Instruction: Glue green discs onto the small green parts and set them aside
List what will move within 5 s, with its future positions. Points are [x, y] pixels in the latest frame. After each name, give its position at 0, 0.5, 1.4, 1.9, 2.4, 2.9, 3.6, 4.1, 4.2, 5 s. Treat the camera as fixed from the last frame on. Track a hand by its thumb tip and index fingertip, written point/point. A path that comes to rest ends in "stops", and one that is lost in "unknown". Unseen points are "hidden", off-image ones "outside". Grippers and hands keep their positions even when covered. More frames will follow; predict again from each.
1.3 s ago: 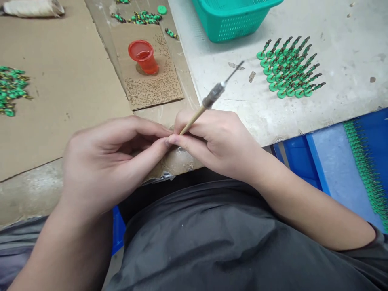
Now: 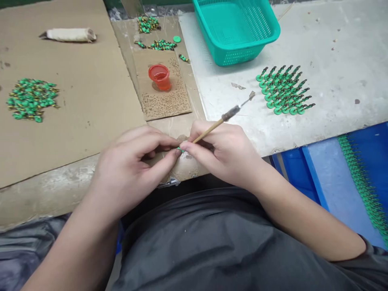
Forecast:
wooden-handled glue applicator: [219, 122] [222, 128] [231, 113] [228, 113] [222, 105] [204, 114] [232, 177] [223, 173] stops
green disc: [181, 150] [182, 149] [184, 147] [185, 146] [188, 150] [189, 151] [190, 152] stops
small green and gold figure part: hidden hidden [181, 148] [182, 148] hidden hidden [187, 151] stops
left hand: [176, 149]/[179, 150] [176, 148]/[178, 154] [175, 148]/[182, 149] [178, 148]/[184, 148] [179, 148]/[182, 152] [179, 148]/[178, 155] [179, 151]/[184, 152] [182, 154]/[188, 154] stops
right hand: [182, 143]/[188, 155] [176, 147]/[182, 157] [183, 138]/[197, 151] [180, 141]/[193, 151] [180, 143]/[190, 153] [177, 144]/[182, 154] [216, 156]/[197, 156] [208, 158]/[195, 161] [206, 158]/[194, 160] [208, 155]/[193, 157]

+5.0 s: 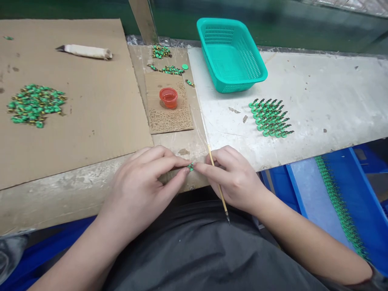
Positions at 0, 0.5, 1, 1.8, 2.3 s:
wooden-handled glue applicator: [219, 184] [230, 183] [245, 175] [248, 228] [246, 213]
green disc: [191, 168] [192, 167] [193, 176] [195, 208] [199, 197]
small green and gold figure part: [190, 166] [190, 166] [189, 172] [188, 193] [194, 184]
left hand: [185, 167]/[189, 168] [185, 167]/[189, 166] [196, 166]/[192, 165] [190, 191]/[191, 181] [194, 180]/[187, 172]
right hand: [207, 169]/[193, 170] [217, 165]/[202, 167] [225, 154]/[212, 157] [195, 202]/[201, 213] [201, 194]/[206, 198]

